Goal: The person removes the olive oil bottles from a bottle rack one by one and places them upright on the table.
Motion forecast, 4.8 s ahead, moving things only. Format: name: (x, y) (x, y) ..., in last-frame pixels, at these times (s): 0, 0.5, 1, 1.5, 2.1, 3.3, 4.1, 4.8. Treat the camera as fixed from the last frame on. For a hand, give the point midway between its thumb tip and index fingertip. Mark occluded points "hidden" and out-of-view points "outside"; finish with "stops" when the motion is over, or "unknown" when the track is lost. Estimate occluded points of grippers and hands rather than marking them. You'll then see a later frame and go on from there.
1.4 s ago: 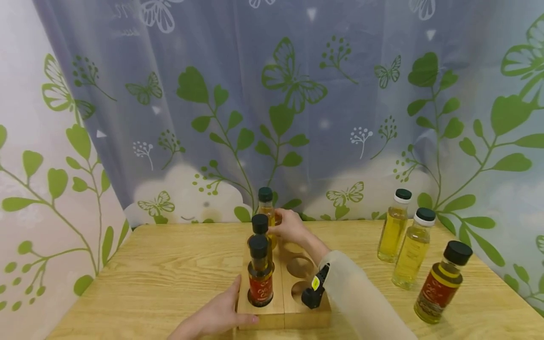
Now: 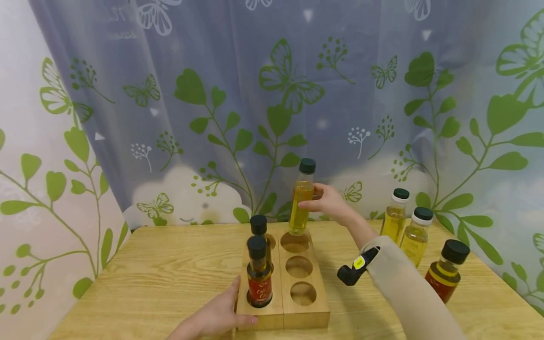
yellow oil bottle with green cap: (302, 197) (321, 203) (334, 214) (336, 223) stops
right hand: (298, 196) (318, 200) (330, 210) (333, 218) (330, 218) (338, 221) (303, 228) (270, 239)

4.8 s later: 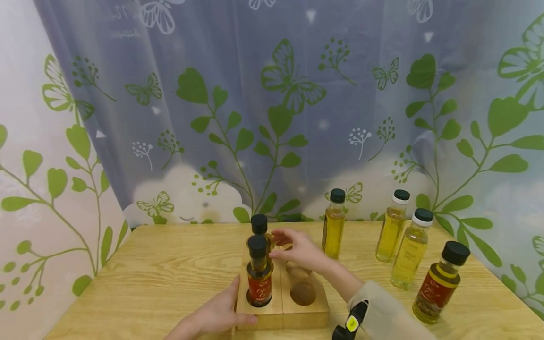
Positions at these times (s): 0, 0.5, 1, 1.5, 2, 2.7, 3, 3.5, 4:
red-labeled oil bottle with black cap: (262, 246) (262, 246) (262, 246) (266, 243) (269, 231) (299, 222) (310, 223) (327, 227) (341, 239)
right hand: (270, 239) (264, 242) (261, 244) (261, 241) (268, 226) (296, 214) (306, 215) (323, 219) (334, 229)

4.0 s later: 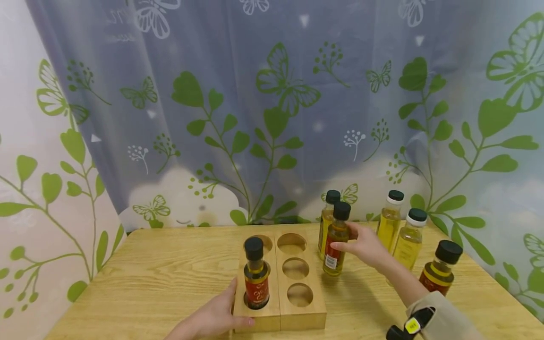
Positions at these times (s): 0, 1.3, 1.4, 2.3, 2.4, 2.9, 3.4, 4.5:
red-labeled oil bottle with black cap: (337, 240) (340, 251) stops
right hand: (330, 230) (335, 240) (336, 240) (335, 256) (329, 257) (287, 260) (265, 265) (252, 271)

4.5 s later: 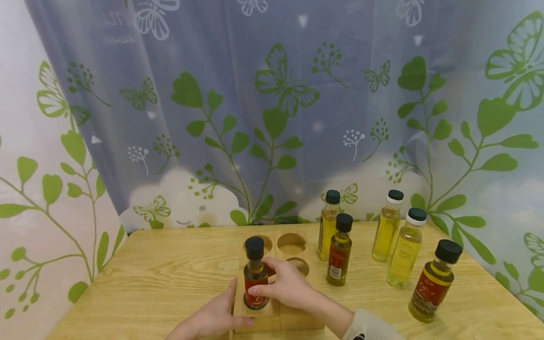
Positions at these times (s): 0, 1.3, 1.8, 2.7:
red-labeled oil bottle with black cap: (256, 276) (312, 236) (343, 246) (349, 278)
right hand: (252, 271) (308, 227) (335, 235) (345, 263)

